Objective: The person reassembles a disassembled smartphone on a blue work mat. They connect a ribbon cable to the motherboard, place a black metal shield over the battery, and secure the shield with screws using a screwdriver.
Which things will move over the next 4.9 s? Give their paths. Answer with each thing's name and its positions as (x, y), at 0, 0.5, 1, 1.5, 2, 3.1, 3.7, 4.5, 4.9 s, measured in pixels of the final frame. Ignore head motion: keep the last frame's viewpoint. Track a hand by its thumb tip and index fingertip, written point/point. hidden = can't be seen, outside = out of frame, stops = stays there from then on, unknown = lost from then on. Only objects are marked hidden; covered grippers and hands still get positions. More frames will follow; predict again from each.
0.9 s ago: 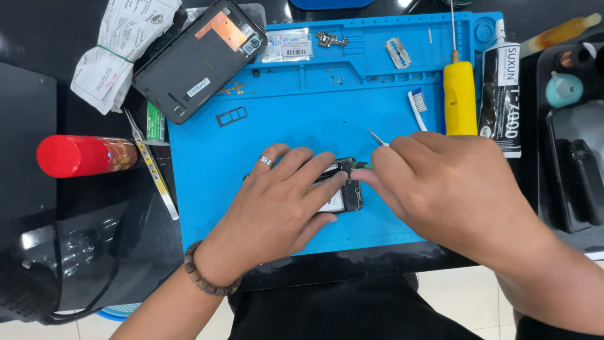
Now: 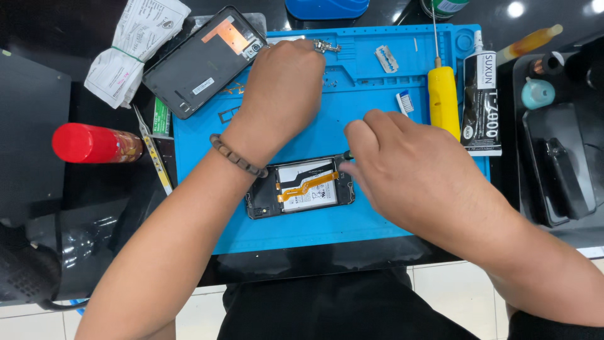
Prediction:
green precision screwdriver: (348, 155) (370, 140) (397, 121) (390, 124) (380, 141) (358, 153) (353, 155) (365, 153) (363, 153)
tiny screw: hidden hidden (326, 130) (324, 133) (345, 148) hidden hidden hidden hidden
left hand: (305, 72)/(306, 88) (326, 123)/(322, 127) (314, 128)/(309, 106) (315, 132)/(310, 107) (342, 151)/(343, 128) (354, 195)/(356, 144) (349, 210)/(332, 161) (340, 212)/(335, 151) (348, 211)/(335, 154)
right hand: (345, 166)/(367, 153) (342, 159)/(375, 164) (392, 120)/(404, 113) (383, 128)/(400, 116) (371, 151)/(385, 142) (357, 166)/(369, 148) (355, 164)/(383, 167) (367, 162)/(390, 156) (365, 160)/(387, 155)

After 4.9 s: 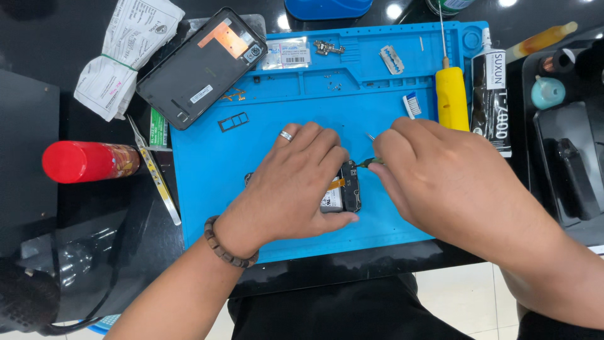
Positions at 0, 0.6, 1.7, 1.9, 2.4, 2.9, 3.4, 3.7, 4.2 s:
green precision screwdriver: (371, 162) hidden (395, 139) (410, 135) (415, 123) (409, 119) (401, 125) (403, 135) (383, 167)
tiny screw: hidden hidden hidden hidden hidden hidden (334, 124) (345, 134) hidden
left hand: (356, 222)/(341, 163) (357, 213)/(343, 164) (335, 82)/(328, 86) (330, 73)/(327, 92) (329, 71)/(321, 78) (317, 117)/(311, 89) (323, 122)/(317, 98) (340, 134)/(331, 106) (354, 183)/(373, 156)
right hand: (373, 170)/(396, 165) (362, 171)/(405, 176) (398, 140)/(402, 136) (411, 130)/(417, 126) (406, 120)/(418, 114) (402, 124)/(424, 115) (392, 130)/(416, 125) (389, 142)/(411, 128) (378, 183)/(378, 164)

